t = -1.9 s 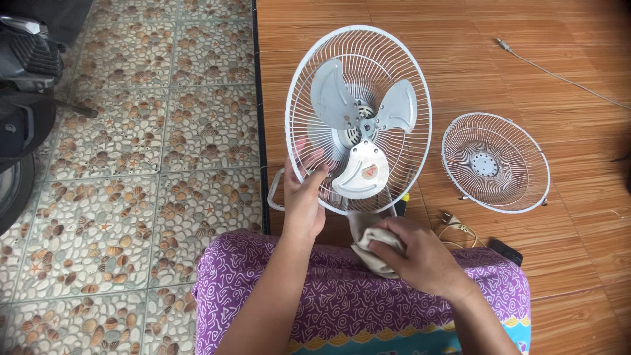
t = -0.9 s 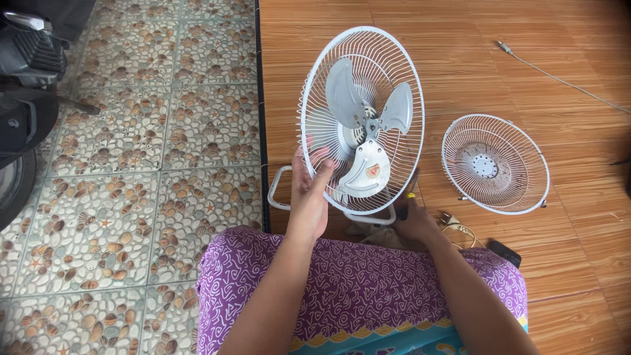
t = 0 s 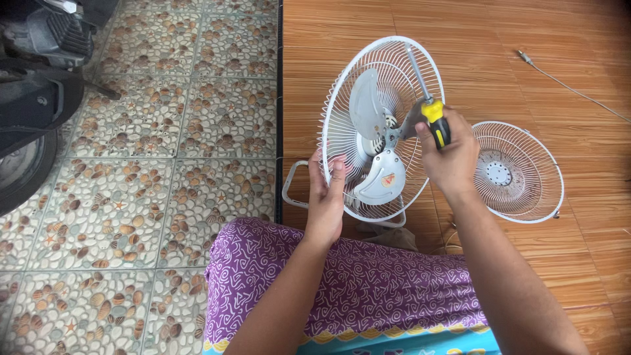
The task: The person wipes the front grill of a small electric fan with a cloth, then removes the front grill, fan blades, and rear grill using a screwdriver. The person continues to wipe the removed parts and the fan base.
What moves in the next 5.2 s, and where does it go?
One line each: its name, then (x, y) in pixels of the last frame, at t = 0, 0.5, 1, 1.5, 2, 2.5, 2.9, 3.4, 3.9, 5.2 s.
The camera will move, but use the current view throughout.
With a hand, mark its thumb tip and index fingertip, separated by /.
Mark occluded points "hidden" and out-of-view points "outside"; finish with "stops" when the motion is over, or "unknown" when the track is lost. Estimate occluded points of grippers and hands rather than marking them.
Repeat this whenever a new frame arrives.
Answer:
white electric fan with rear grill: (378, 133) (379, 135) (379, 134) (377, 151) (393, 154) (413, 167) (418, 170) (416, 167) stops
grey three-blade fan propeller: (390, 137) (393, 142) (391, 148) (388, 164) (404, 177) (419, 192) (425, 192) (422, 191) stops
black and yellow screwdriver: (432, 109) (442, 125) (434, 157) (471, 154) (502, 203) (526, 197) (523, 192) (514, 185) (505, 178) (498, 170)
left hand: (338, 162)/(329, 145) (357, 177)/(331, 153) (363, 180)/(336, 154) (364, 205)/(336, 175) (375, 210)/(353, 168) (388, 220)/(374, 177) stops
right hand: (419, 126)/(432, 113) (428, 140)/(439, 124) (420, 170)/(432, 162) (467, 194)/(490, 169) (531, 225)/(546, 194) (546, 204)/(580, 176) (515, 204)/(538, 172) (509, 198)/(531, 161) (514, 186)/(544, 142) (504, 174)/(529, 130)

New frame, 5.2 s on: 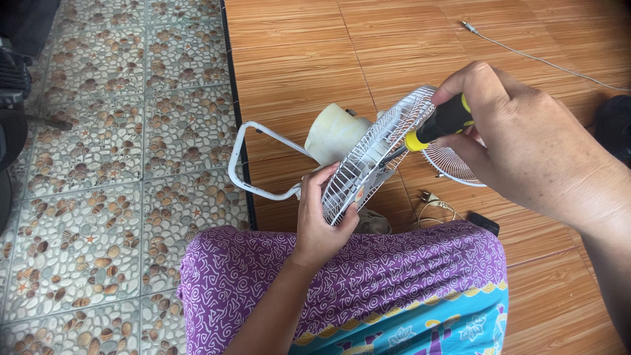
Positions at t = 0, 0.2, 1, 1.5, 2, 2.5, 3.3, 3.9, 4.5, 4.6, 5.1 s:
white electric fan with rear grill: (365, 149) (364, 149) (354, 147) (352, 146) (351, 145) (350, 145) (351, 143) (349, 142) stops
grey three-blade fan propeller: (376, 172) (376, 171) (368, 169) (366, 167) (365, 166) (365, 165) (364, 163) stops
black and yellow screwdriver: (417, 140) (415, 141) (395, 132) (392, 133) (390, 128) (390, 127) (395, 130) (390, 123) stops
left hand: (354, 207)/(333, 165) (354, 208)/(333, 166) (349, 202)/(325, 162) (347, 201)/(324, 162) (347, 201)/(321, 162) (345, 201)/(321, 162) (345, 201)/(319, 161) stops
right hand: (438, 145)/(452, 100) (438, 144)/(453, 101) (411, 123)/(418, 76) (404, 123)/(412, 80) (410, 107)/(419, 77) (408, 106)/(426, 71) (404, 105)/(433, 75) (407, 103)/(428, 69) (405, 107)/(423, 71) (402, 102)/(420, 72) (390, 99)/(418, 60)

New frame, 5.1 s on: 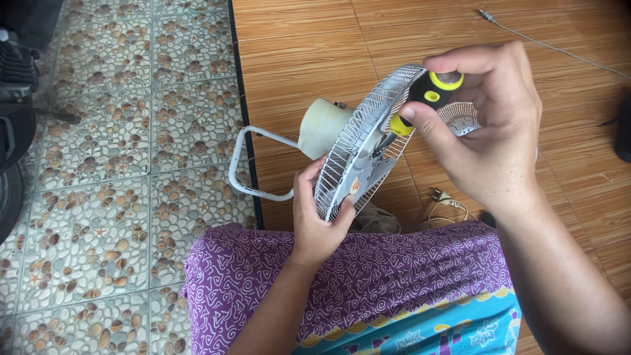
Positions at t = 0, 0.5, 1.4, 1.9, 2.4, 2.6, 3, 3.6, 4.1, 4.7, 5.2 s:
white electric fan with rear grill: (357, 138) (357, 138) (356, 139) (358, 139) (358, 138) (357, 138) (355, 137) (353, 135) (345, 135) (318, 113) (318, 109)
grey three-blade fan propeller: (372, 160) (372, 160) (372, 160) (374, 161) (374, 160) (373, 159) (371, 159) (367, 156) (359, 152) (334, 129) (333, 123)
black and yellow screwdriver: (402, 123) (402, 122) (402, 124) (399, 125) (396, 122) (392, 125) (396, 121) (407, 110) (473, 110) (491, 171) (440, 174)
left hand: (351, 200)/(323, 160) (350, 199)/(322, 159) (352, 200)/(323, 160) (352, 200)/(324, 160) (353, 198)/(325, 159) (353, 198)/(323, 159) (351, 198)/(322, 159) (347, 195)/(316, 158) (337, 193)/(305, 158) (308, 171)/(269, 149) (306, 168)/(271, 148)
right hand: (407, 98)/(440, 54) (409, 94)/(440, 53) (408, 99)/(436, 50) (406, 98)/(435, 53) (421, 91)/(433, 49) (434, 99)/(431, 62) (430, 95)/(441, 54) (439, 93)/(479, 55) (537, 99)/(581, 66) (521, 181)/(521, 183) (459, 187)/(460, 186)

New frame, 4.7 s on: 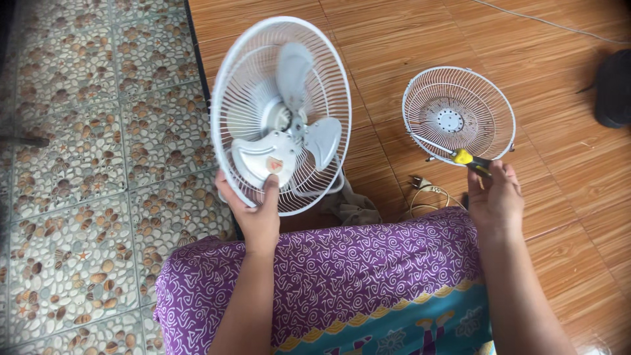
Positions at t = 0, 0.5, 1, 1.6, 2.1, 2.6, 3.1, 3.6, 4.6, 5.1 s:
white electric fan with rear grill: (278, 117) (280, 112) (280, 115) (274, 116) (274, 121) (274, 121) (273, 120) (273, 121) (280, 132) (275, 129)
grey three-blade fan propeller: (297, 132) (297, 125) (299, 128) (293, 128) (286, 134) (284, 133) (287, 135) (288, 139) (297, 152) (320, 160)
black and yellow screwdriver: (462, 157) (417, 163) (390, 169) (391, 168) (395, 171) stops
left hand: (275, 180)/(231, 161) (274, 175)/(235, 159) (277, 177)/(234, 160) (273, 179)/(221, 166) (290, 195)/(234, 181) (289, 189)/(278, 176) (262, 181)/(266, 171) (261, 181)/(262, 166) (284, 181)/(282, 161) (290, 186)/(282, 160)
right hand: (497, 161)/(498, 163) (441, 172)/(442, 171) (401, 198)/(403, 195) (401, 202)/(405, 196) (398, 160)/(425, 160) (292, 145)/(301, 123) (295, 141)/(302, 131) (299, 142)/(305, 134) (302, 155)/(302, 147) (332, 159)/(329, 146)

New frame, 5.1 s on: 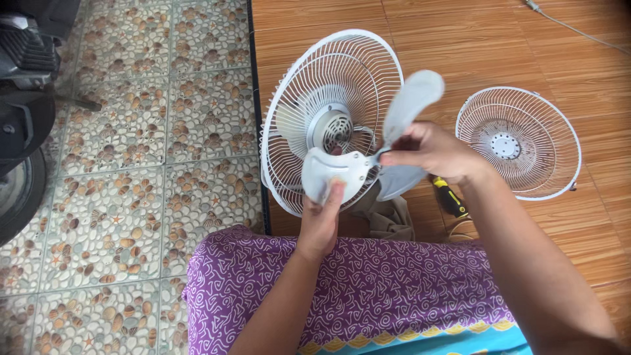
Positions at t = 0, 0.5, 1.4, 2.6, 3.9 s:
grey three-blade fan propeller: (376, 160) (472, 145) (500, 146) (399, 107) (414, 113)
left hand: (340, 182)/(333, 155) (410, 170)/(398, 158) (469, 176)/(456, 166) (369, 168)/(385, 161) (340, 193)/(325, 189)
right hand: (385, 160)/(382, 147) (477, 152)/(471, 150) (492, 155)/(493, 153) (398, 131)/(411, 119) (441, 167)/(453, 159)

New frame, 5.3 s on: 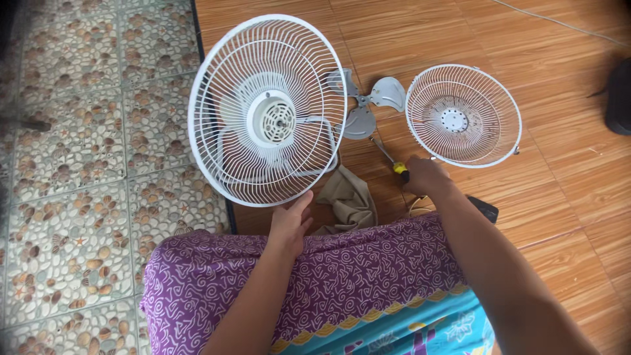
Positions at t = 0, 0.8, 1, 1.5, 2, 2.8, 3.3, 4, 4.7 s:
white electric fan with rear grill: (270, 115) (270, 115) (270, 115) (270, 115) (270, 115) (278, 128) stops
black and yellow screwdriver: (399, 169) (407, 184) (418, 181) (410, 178) (402, 162) (338, 175) (334, 165) (316, 136) (302, 129)
left hand: (310, 192)/(297, 191) (373, 154)/(372, 152) (371, 159)/(366, 157) (373, 169)/(367, 164) (385, 164)/(376, 152) (224, 157)/(219, 140) (209, 157)/(218, 141) (213, 156)/(221, 142) (217, 156)/(222, 141)
right hand: (404, 189)/(410, 168) (417, 203)/(416, 183) (420, 198)/(424, 179) (415, 196)/(420, 181) (401, 181)/(408, 166) (352, 195)/(355, 175) (347, 186)/(352, 160) (334, 156)/(338, 130) (325, 150)/(325, 119)

